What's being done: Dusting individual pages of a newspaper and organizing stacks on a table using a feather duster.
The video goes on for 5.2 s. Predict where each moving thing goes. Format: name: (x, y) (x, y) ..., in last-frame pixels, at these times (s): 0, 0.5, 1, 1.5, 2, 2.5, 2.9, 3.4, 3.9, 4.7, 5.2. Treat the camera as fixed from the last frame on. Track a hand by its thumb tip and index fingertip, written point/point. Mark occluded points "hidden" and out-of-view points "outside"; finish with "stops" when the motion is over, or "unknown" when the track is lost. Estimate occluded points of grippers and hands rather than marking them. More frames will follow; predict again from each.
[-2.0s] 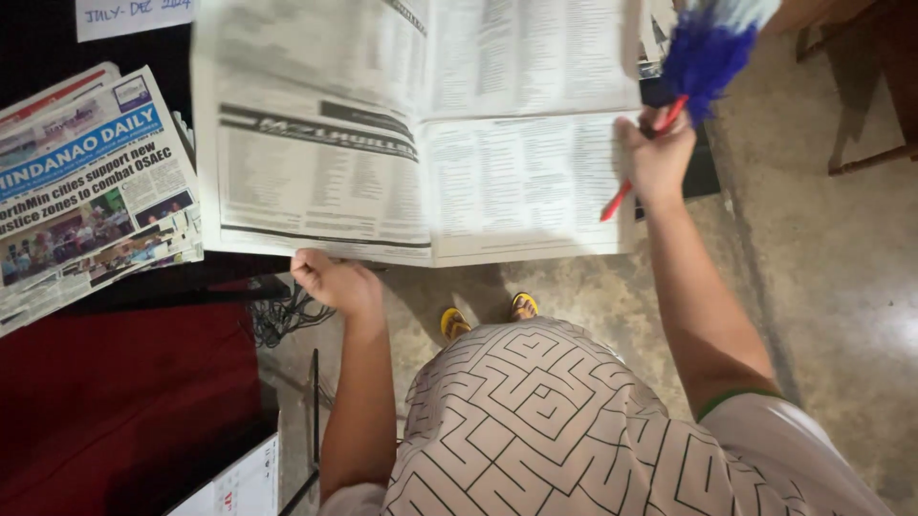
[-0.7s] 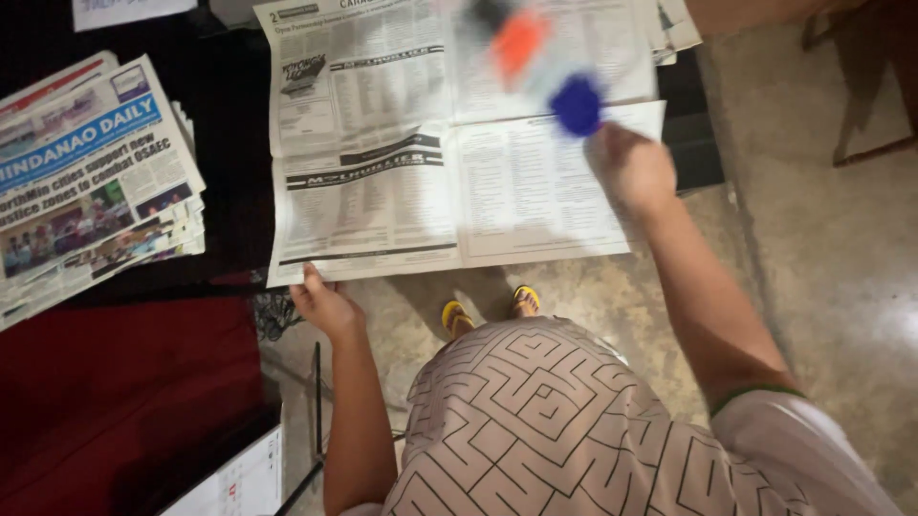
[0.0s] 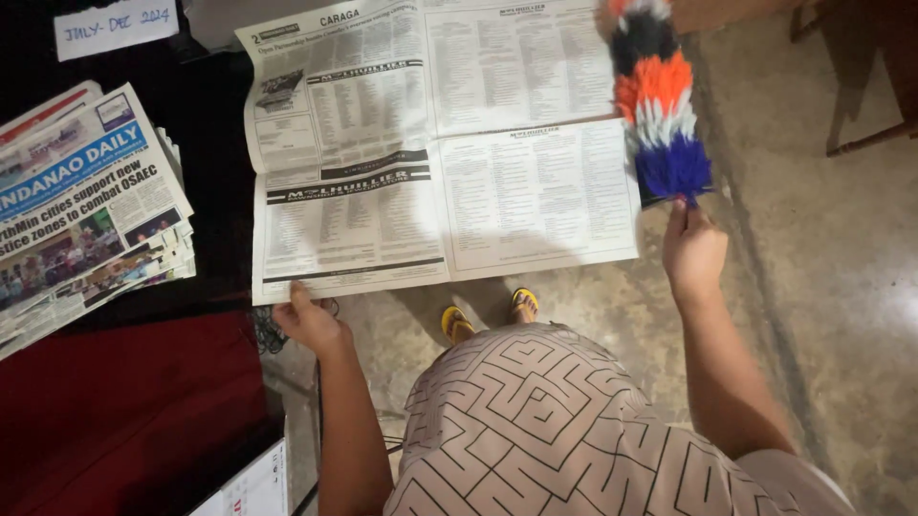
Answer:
multicolored feather duster: (658, 103) (673, 43) (743, 69) (609, 61) (612, 71) (424, 223) (389, 141) (460, 213) (660, 149) (779, 104) (484, 118)
newspaper with 'Task force Kasinag' headline: (436, 139) (437, 137) (446, 139) (435, 145) (416, 153) (426, 152) (427, 152) (423, 157) (416, 159) (337, 175) (325, 171)
left hand: (293, 283)/(281, 287) (560, 271)/(551, 245) (544, 243)/(550, 239) (443, 237)/(443, 230) (334, 283)/(326, 285) (384, 285)/(384, 285) (383, 285)/(380, 286) (381, 288)/(381, 293) (410, 275)/(401, 266) (368, 285)/(373, 280) (300, 290)/(309, 288)
right hand: (678, 206)/(682, 225) (690, 127)/(679, 136) (735, 150)/(708, 163) (622, 161)/(614, 165) (608, 168)/(601, 171) (542, 226)/(553, 234) (489, 193)/(496, 188) (565, 242)/(578, 237) (708, 238)/(709, 230) (737, 211)/(723, 212) (566, 182)/(571, 186)

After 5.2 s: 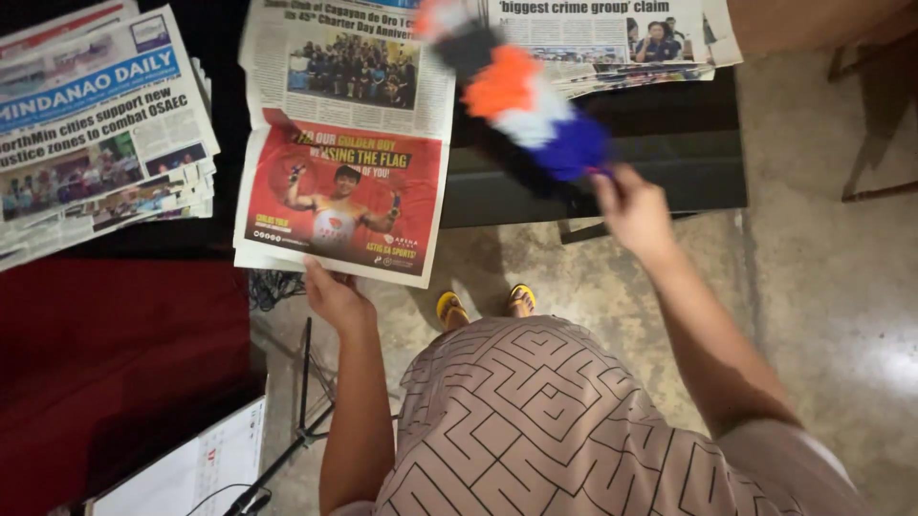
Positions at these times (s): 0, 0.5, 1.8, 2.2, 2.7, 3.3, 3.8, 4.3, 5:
multicolored feather duster: (519, 100) (422, 98) (432, 85) (584, 65) (648, 86) (683, 86) (516, 14) (475, 102) (483, 154)
newspaper with 'Task force Kasinag' headline: (349, 132) (343, 129) (329, 206) (410, 119) (416, 150) (85, 121) (86, 93) stops
newspaper with 'PNP dismayed' headline: (595, 26) (595, 26) (595, 26) (595, 26) (595, 26) (595, 26) outside (551, 83) (479, 134)
left hand: (307, 251)/(315, 251) (286, 252)/(292, 257) (222, 263)/(215, 257) (445, 197)/(422, 153) (370, 231)/(381, 214) (3, 222)/(25, 204) (270, 200)/(268, 195) (381, 270)/(376, 264) (406, 202)/(388, 186)
right hand: (592, 178)/(597, 183) (519, 160)/(504, 143) (522, 156)/(512, 142) (604, 180)/(602, 167) (657, 199)/(660, 186) (671, 196)/(675, 193) (606, 86)/(605, 50) (560, 165)/(551, 147) (560, 214)/(555, 196)

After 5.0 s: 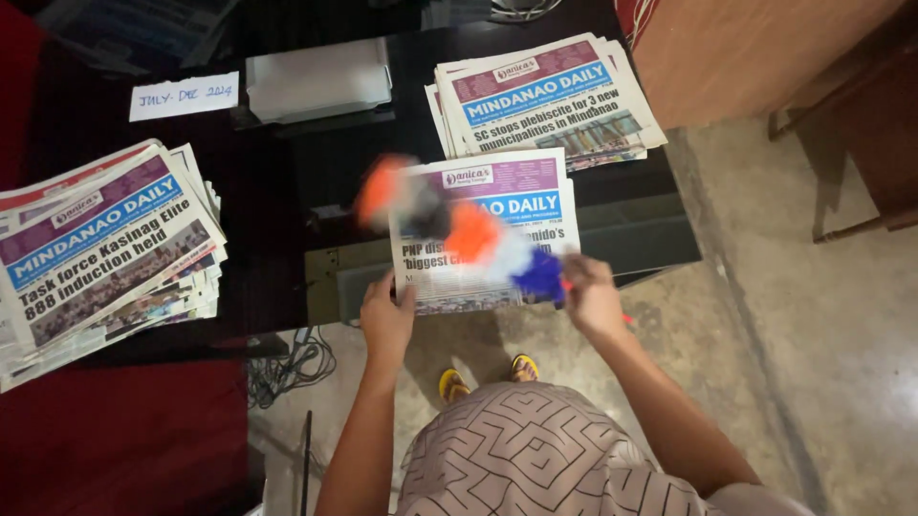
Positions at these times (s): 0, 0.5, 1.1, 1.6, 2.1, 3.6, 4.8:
multicolored feather duster: (485, 241) (662, 158) (671, 98) (470, 217) (644, 160) (666, 156) (605, 148)
newspaper with 'PNP dismayed' headline: (480, 232) (512, 261) (512, 163) (492, 172) (491, 177) (495, 178) (450, 190)
left hand: (417, 291)/(398, 277) (417, 306)/(411, 309) (448, 206)/(426, 195) (440, 192)/(421, 185) (509, 261)/(507, 246) (534, 299)/(534, 301) (367, 250)/(353, 241)
right hand: (563, 291)/(556, 274) (611, 265)/(602, 282) (635, 167)/(630, 185) (539, 279)/(541, 273) (658, 263)/(652, 255) (669, 256)/(657, 256) (624, 253)/(620, 241)

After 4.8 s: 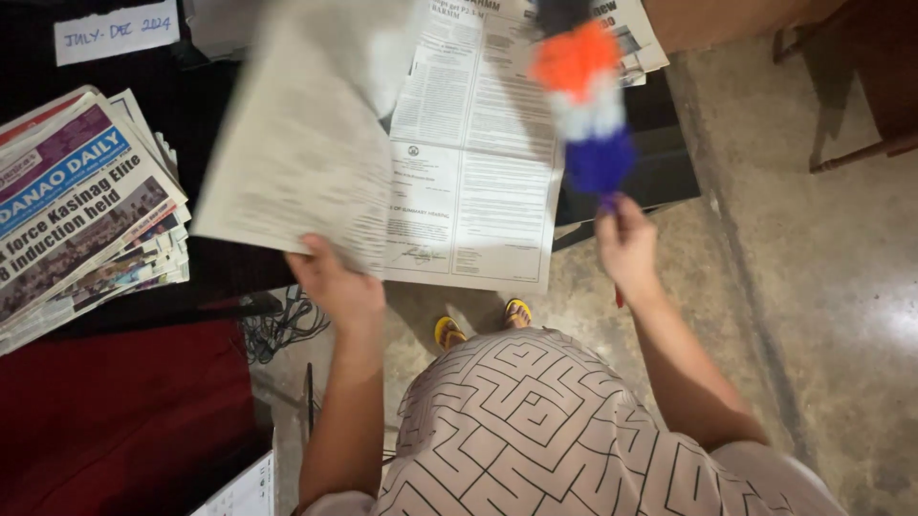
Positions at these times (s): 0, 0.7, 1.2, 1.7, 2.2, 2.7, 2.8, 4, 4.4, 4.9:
multicolored feather duster: (584, 89) (379, 213) (374, 144) (486, 133) (679, 137) (633, 118) (636, 119) (533, 105) (430, 121) (318, 190)
newspaper with 'PNP dismayed' headline: (409, 143) (382, 168) (380, 163) (377, 166) (377, 169) (377, 173) (375, 174) (387, 174) (365, 176) (370, 180)
left hand: (316, 216)/(303, 206) (262, 301)/(272, 285) (258, 298)/(257, 297) (250, 294)/(247, 299) (252, 285)/(218, 320) (515, 282)/(512, 273) (517, 284)/(513, 274) (299, 265)/(297, 245) (220, 304)/(226, 305) (232, 302)/(238, 308)
right hand: (605, 207)/(601, 194) (490, 206)/(492, 198) (478, 187)/(472, 169) (556, 203)/(560, 192) (690, 245)/(691, 237) (650, 220)/(643, 226) (649, 222)/(642, 229) (567, 219)/(583, 190) (510, 199)/(503, 182) (474, 189)/(437, 190)

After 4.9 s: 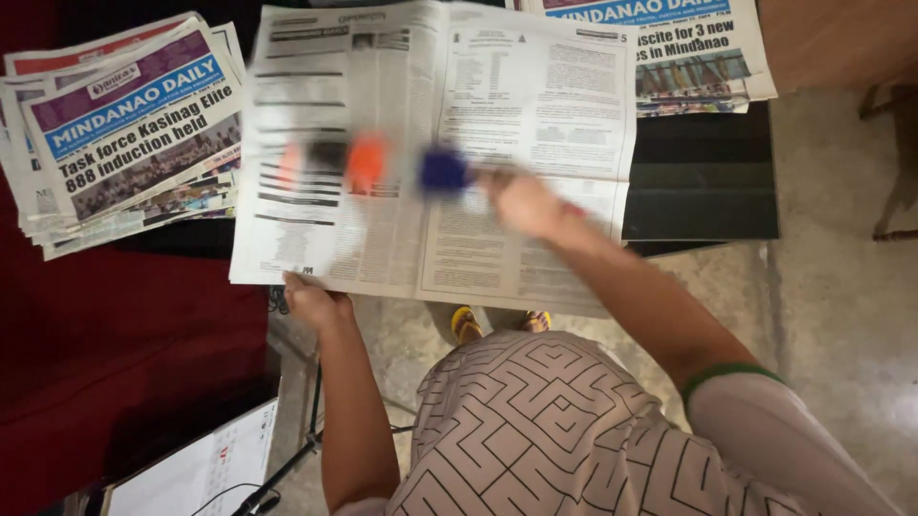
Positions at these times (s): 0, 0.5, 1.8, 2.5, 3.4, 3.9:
multicolored feather duster: (390, 166) (491, 109) (711, 45) (618, 174) (771, 185) (691, 176)
newspaper with 'PNP dismayed' headline: (433, 165) (427, 164) (462, 105) (448, 114) stops
left hand: (280, 260)/(281, 266) (275, 260)/(280, 261) (298, 239)/(315, 260) (305, 209)/(285, 210) (559, 247)/(562, 240) (484, 203)/(485, 199)
right hand: (545, 195)/(508, 190) (560, 192)/(570, 177) (686, 67)/(691, 60) (658, 268)/(664, 266) (725, 285)/(705, 293) (692, 284)/(680, 292)

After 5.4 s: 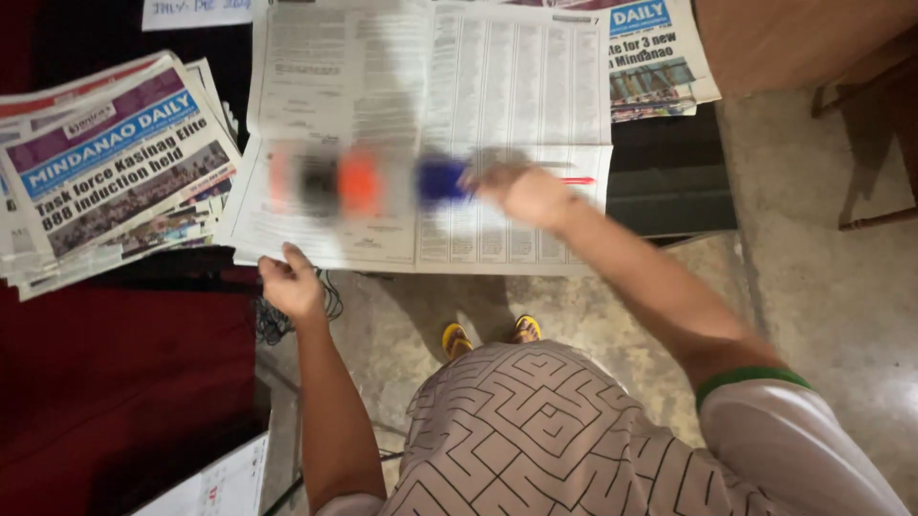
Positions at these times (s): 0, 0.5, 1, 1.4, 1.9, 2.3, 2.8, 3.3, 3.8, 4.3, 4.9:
multicolored feather duster: (382, 181) (451, 148) (611, 104) (632, 184) (743, 149) (709, 128) (687, 134) (669, 138) (653, 107) (611, 112) (629, 108)
left hand: (285, 246)/(284, 262) (280, 248)/(277, 255) (271, 248)/(265, 255) (280, 240)/(247, 247) (518, 278)/(519, 264) (512, 264)/(513, 258) (509, 265)/(510, 261) (511, 262)/(502, 254) (500, 255)/(498, 250) (496, 261)/(502, 260) (507, 260)/(509, 256)
right hand: (500, 178)/(489, 173) (550, 185)/(546, 181) (643, 217)/(648, 196) (667, 284)/(676, 275) (736, 242)/(735, 241) (690, 226)/(689, 225) (646, 223)/(643, 225) (632, 222)/(620, 231) (621, 198)/(610, 210) (598, 219)/(600, 227) (580, 217)/(590, 216)

